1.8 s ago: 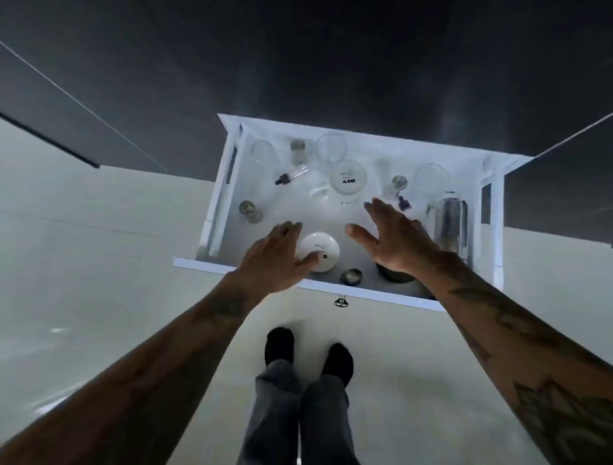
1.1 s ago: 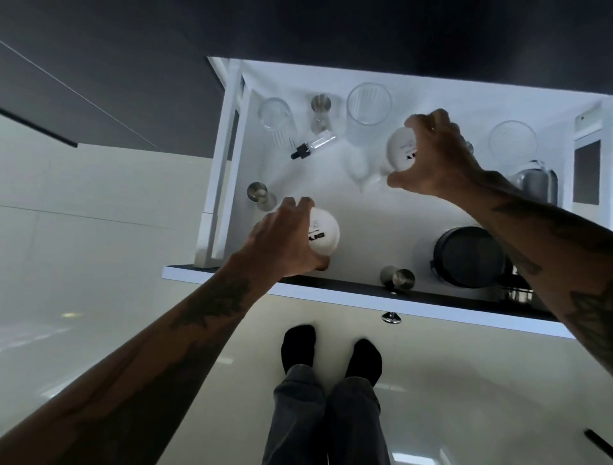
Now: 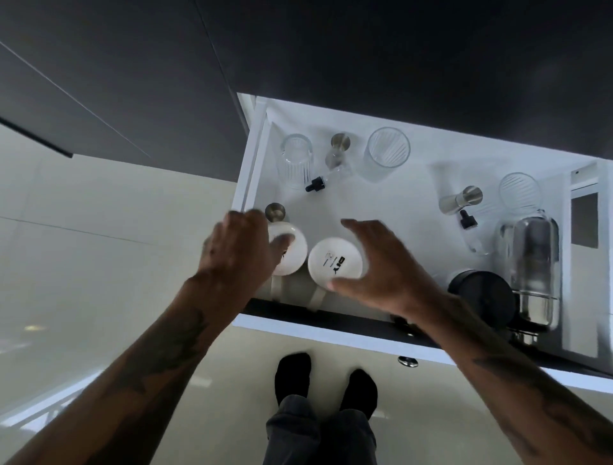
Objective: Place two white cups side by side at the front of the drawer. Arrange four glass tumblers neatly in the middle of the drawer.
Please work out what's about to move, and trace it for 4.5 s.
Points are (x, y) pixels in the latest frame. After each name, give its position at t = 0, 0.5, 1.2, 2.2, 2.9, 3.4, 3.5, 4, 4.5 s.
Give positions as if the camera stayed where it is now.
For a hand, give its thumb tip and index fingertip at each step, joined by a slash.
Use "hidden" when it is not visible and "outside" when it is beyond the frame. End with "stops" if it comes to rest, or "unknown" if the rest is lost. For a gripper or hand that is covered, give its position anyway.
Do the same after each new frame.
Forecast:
ribbed glass tumbler: (295, 158) (301, 153) (311, 147) (391, 249) (389, 281) (382, 298) (380, 301) stops
ribbed glass tumbler: (385, 152) (382, 148) (523, 243) (438, 251) (444, 264) (410, 252) (397, 251) (388, 253) (388, 253)
metal jigger: (409, 316) (409, 316) (409, 316) (409, 316) (409, 316) (409, 316) (409, 316) (409, 316) (409, 294)
left hand: (290, 230)/(259, 221) (310, 171)/(290, 133) (325, 174)/(308, 126) (398, 274)/(404, 226) (387, 309)/(389, 270) (373, 315)/(372, 288) (374, 314)/(369, 287) (378, 288)/(373, 250) (374, 290)/(364, 256)
right hand: (332, 280)/(341, 219) (362, 154)/(405, 125) (537, 276)/(480, 226) (429, 275)/(432, 231) (431, 284)/(440, 247) (407, 273)/(401, 230) (397, 271)/(389, 230) (410, 269)/(393, 223) (416, 286)/(410, 281)

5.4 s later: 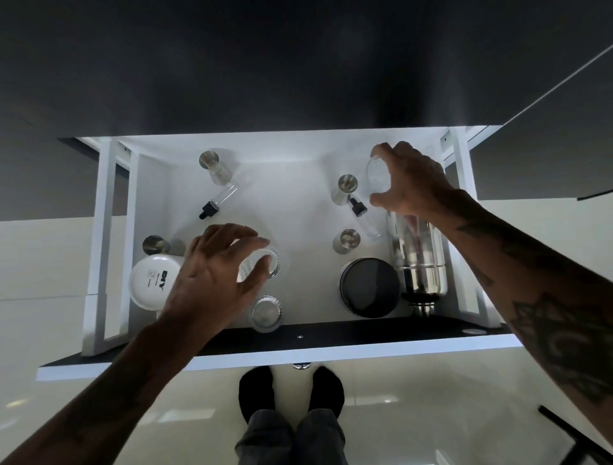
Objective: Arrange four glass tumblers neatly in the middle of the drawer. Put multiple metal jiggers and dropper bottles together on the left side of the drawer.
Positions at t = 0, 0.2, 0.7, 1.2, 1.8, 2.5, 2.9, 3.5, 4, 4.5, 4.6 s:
ribbed glass tumbler: (264, 263) (264, 263) (263, 263) (261, 264) (285, 259) (286, 271) stops
ribbed glass tumbler: (381, 176) (405, 176) (318, 234) (315, 284) (307, 303) (314, 309) stops
metal jigger: (347, 241) (347, 241) (347, 241) (347, 241) (347, 241) (338, 233) (207, 227) (177, 251) stops
metal jigger: (215, 166) (215, 166) (215, 166) (215, 166) (215, 166) (215, 166) (215, 166) (215, 166) (209, 162) (161, 211) (168, 215)
metal jigger: (345, 188) (345, 188) (345, 188) (345, 188) (345, 188) (345, 188) (345, 188) (345, 188) (340, 189) (208, 207) (202, 216)
left hand: (267, 259)/(265, 246) (347, 213)/(351, 230) (339, 234)/(339, 206) (257, 277)/(272, 241) (283, 276)/(286, 241) (162, 232)/(169, 224) (164, 245)/(149, 233) (154, 207)/(148, 213) (207, 167)/(205, 166) (166, 225)/(154, 207) (174, 225)/(161, 210)
right hand: (370, 201)/(377, 155) (391, 200)/(422, 148) (325, 260)/(330, 171) (317, 311)/(301, 263) (331, 312)/(294, 281) (338, 239)/(340, 225) (215, 234)/(215, 223) (218, 193)/(215, 199) (341, 197)/(344, 176) (208, 207)/(205, 200) (206, 221)/(195, 216)

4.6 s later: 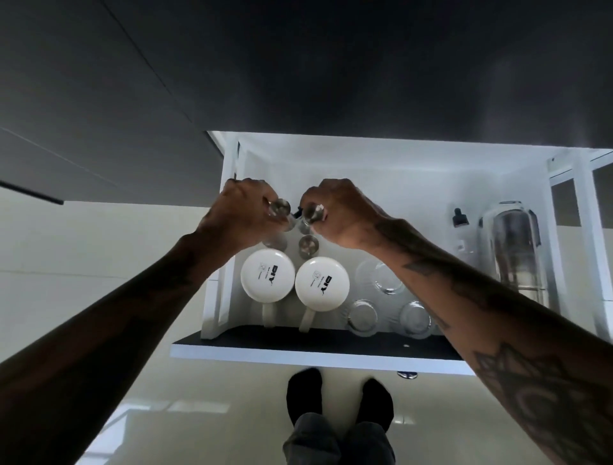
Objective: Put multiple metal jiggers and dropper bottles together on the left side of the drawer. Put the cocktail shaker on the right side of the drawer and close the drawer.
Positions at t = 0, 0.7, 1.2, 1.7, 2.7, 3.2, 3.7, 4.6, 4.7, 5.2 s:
metal jigger: (311, 216) (302, 226) stops
clear dropper bottle with black cap: (299, 213) (299, 213) (332, 191) (348, 200) (342, 256) stops
clear dropper bottle with black cap: (462, 230) (462, 230) (462, 230) (462, 230) (470, 237) (408, 213) (361, 253) stops
steel cocktail shaker: (514, 257) (514, 257) (514, 257) (514, 257) (514, 257) (514, 257) (514, 257) (525, 247) (510, 231) (454, 204)
left hand: (292, 222)/(276, 206) (277, 208)/(265, 191) (277, 215)/(263, 222) (262, 228)/(250, 234) (355, 251)/(352, 235) (347, 252)/(336, 258) (350, 255)/(340, 258) (502, 244)/(554, 210) (490, 230)/(544, 201) (448, 234)/(442, 188)
right hand: (314, 221)/(304, 214) (328, 190)/(310, 174) (320, 189)/(332, 191) (337, 200)/(346, 203) (471, 213)/(478, 201) (412, 204)/(410, 199) (364, 267)/(364, 244) (515, 294)/(538, 279) (514, 274)/(542, 250) (506, 208)/(516, 214)

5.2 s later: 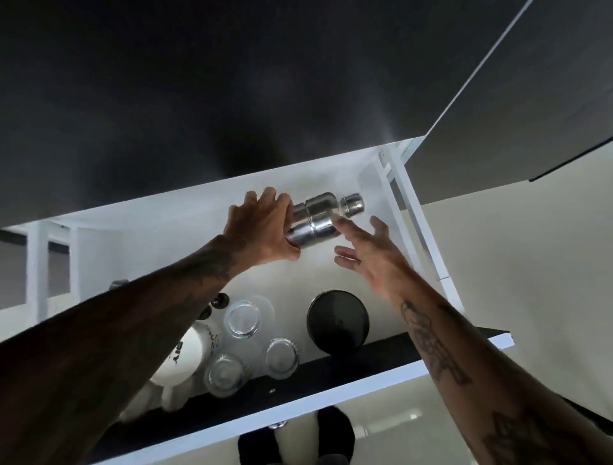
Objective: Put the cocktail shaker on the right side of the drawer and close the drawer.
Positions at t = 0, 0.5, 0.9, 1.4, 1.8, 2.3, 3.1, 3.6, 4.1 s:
steel cocktail shaker: (302, 222) (332, 221) (375, 274) (380, 271) (378, 271) (378, 271) (378, 271) hidden hidden
white drawer with dark front: (249, 297) (249, 297) (249, 297) (249, 297) (249, 297) (247, 293) (240, 238) (238, 219) (236, 201)
left hand: (301, 255)/(286, 210) (349, 237)/(340, 225) (376, 286)/(352, 250) (312, 271)/(312, 255) (171, 445)/(139, 392) (176, 449)/(147, 389) (161, 321)/(126, 273) unknown
right hand: (333, 218)/(363, 215) (308, 215)/(331, 168) (359, 275)/(372, 254) (354, 271)/(392, 258) (331, 388)/(341, 333) (328, 392)/(345, 330) (299, 272)/(316, 224) unknown

